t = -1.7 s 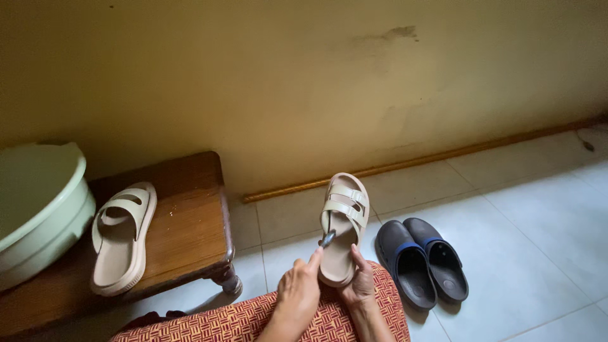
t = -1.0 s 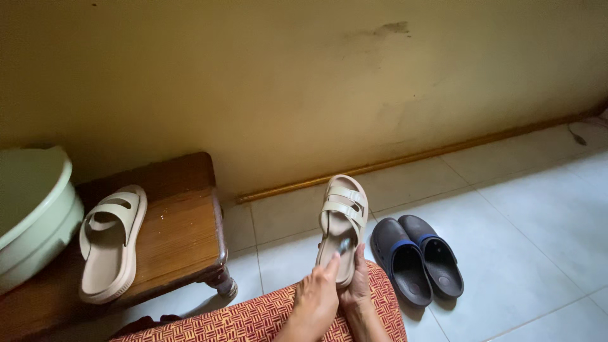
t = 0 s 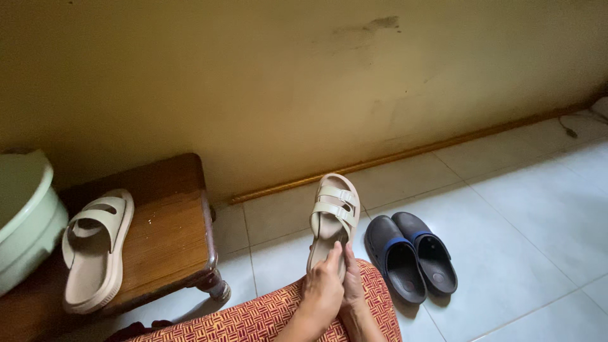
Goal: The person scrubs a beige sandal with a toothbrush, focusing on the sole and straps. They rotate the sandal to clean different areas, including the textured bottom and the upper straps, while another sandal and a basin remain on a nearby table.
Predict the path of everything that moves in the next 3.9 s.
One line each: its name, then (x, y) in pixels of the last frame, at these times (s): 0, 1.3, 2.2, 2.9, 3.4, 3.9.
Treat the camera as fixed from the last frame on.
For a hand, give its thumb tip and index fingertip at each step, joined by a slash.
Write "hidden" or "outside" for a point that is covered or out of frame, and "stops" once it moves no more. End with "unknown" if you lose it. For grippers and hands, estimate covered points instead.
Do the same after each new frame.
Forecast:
blue toothbrush: (338, 244) (332, 255) (316, 249) (316, 236) stops
left hand: (332, 264)/(336, 241) (314, 281)/(327, 256) (300, 272)/(311, 251) (302, 260)/(310, 235) stops

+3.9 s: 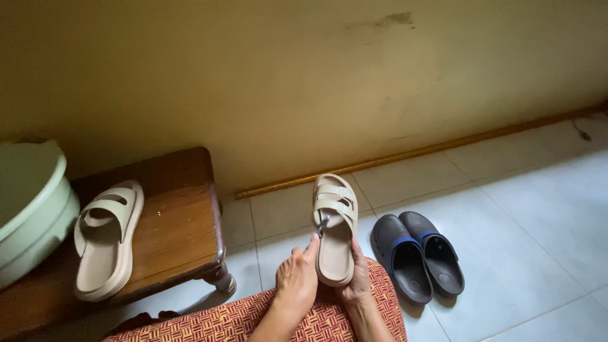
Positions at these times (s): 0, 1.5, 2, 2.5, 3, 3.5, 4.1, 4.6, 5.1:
blue toothbrush: (318, 233) (322, 230) (324, 234) (325, 238) (323, 241) (336, 249) (332, 243) (322, 233) (324, 239)
left hand: (304, 258)/(314, 233) (309, 255)/(317, 231) (309, 258)/(319, 236) (309, 264)/(320, 240) (307, 269)/(317, 241) (321, 275)/(329, 246) (330, 257)/(333, 239) (321, 253)/(324, 233) (323, 255)/(325, 233)
right hand: (354, 240)/(336, 232) (355, 241)/(337, 233) (357, 241)/(338, 233) (356, 241)/(333, 234) (358, 239)/(336, 234) (353, 239)/(329, 235) (347, 240)/(330, 239) (341, 246)/(330, 242) (345, 242)/(331, 239)

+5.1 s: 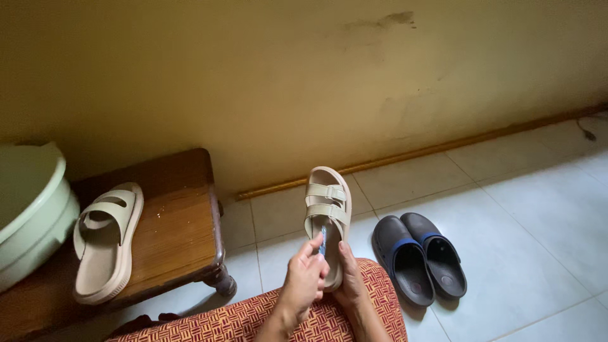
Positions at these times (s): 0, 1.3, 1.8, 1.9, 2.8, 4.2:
beige two-strap sandal: (328, 226) (352, 229) (357, 234) (356, 233) (356, 234) (338, 236)
blue toothbrush: (322, 241) (333, 244) (339, 251) (329, 250) (329, 258) (338, 252)
left hand: (321, 257)/(323, 235) (327, 252)/(335, 235) (329, 262)/(339, 244) (323, 258)/(330, 241) (317, 264)/(326, 253) (335, 261)/(337, 247)
right hand: (343, 244)/(329, 241) (362, 238)/(380, 204) (370, 250)/(385, 208) (370, 252)/(384, 208) (367, 250)/(381, 207) (348, 256)/(368, 210)

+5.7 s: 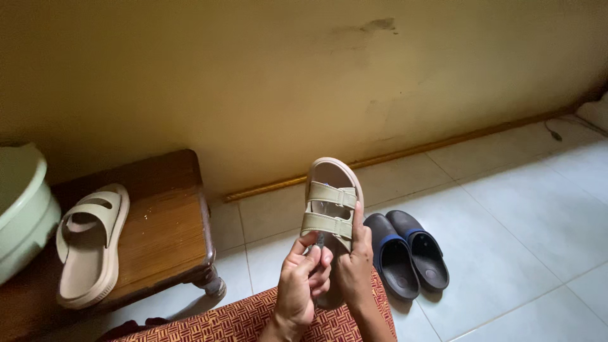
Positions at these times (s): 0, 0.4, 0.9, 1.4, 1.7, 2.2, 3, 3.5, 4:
blue toothbrush: (319, 243) (320, 244) (318, 243) (315, 241) (312, 240) (311, 240) (325, 248) (334, 253) (323, 244)
left hand: (316, 246)/(322, 233) (317, 247)/(321, 235) (307, 243)/(317, 231) (309, 243)/(317, 240) (308, 242)/(317, 235) (306, 245)/(314, 237) (329, 254)/(335, 243) (329, 258)/(335, 244) (321, 253)/(324, 240)
right hand: (338, 245)/(362, 204) (340, 247)/(367, 205) (340, 249)/(364, 207) (350, 254)/(366, 207) (352, 257)/(365, 207) (350, 255)/(362, 206) (338, 248)/(362, 203) (343, 242)/(368, 204) (339, 249)/(359, 204)

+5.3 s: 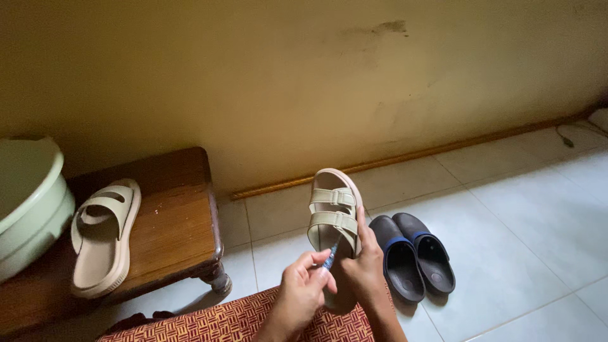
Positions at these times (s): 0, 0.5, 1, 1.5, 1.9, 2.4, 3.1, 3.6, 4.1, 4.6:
beige two-strap sandal: (335, 236) (345, 232) (340, 236) (342, 235) (343, 235) (337, 238) (346, 235) (348, 231) stops
blue toothbrush: (330, 258) (337, 269) (335, 238) (336, 254) (336, 257) (331, 231) (337, 212) (338, 206) (346, 219) (328, 209)
left hand: (325, 273)/(332, 258) (326, 283)/(335, 268) (320, 267)/(331, 243) (319, 274)/(333, 252) (318, 275)/(334, 252) (317, 264)/(328, 242) (329, 246)/(329, 217) (329, 243)/(333, 215) (331, 243)/(339, 219) (317, 238)/(325, 218)
right hand: (345, 249)/(362, 202) (351, 243)/(375, 203) (345, 243)/(377, 213) (346, 242)/(369, 213) (347, 240)/(372, 214) (345, 248)/(371, 213) (349, 254)/(359, 215) (353, 254)/(363, 214) (349, 249)/(361, 213) (365, 248)/(385, 208)

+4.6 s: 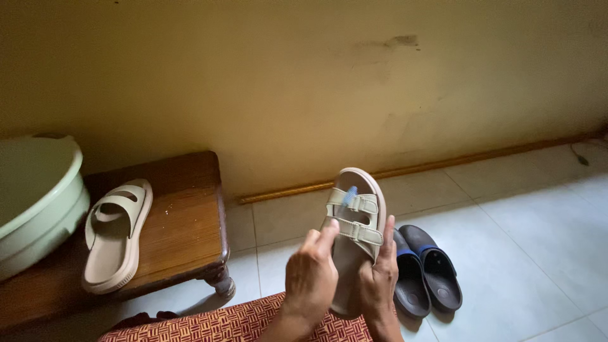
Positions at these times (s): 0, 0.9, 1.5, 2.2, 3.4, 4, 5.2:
beige two-strap sandal: (355, 239) (350, 241) (358, 239) (358, 240) (358, 272) (359, 280) (362, 233)
blue toothbrush: (336, 218) (344, 246) (341, 250) (342, 248) (348, 269) (342, 249) (333, 224)
left hand: (324, 246)/(333, 226) (325, 284)/(338, 255) (322, 279)/(335, 253) (325, 277)/(334, 254) (340, 289)/(346, 274) (336, 264)/(339, 247) (324, 267)/(329, 222)
right hand: (371, 258)/(394, 219) (366, 251)/(378, 218) (376, 257)/(381, 216) (373, 254)/(381, 218) (371, 270)/(375, 241) (367, 271)/(373, 261) (391, 219)/(377, 202)

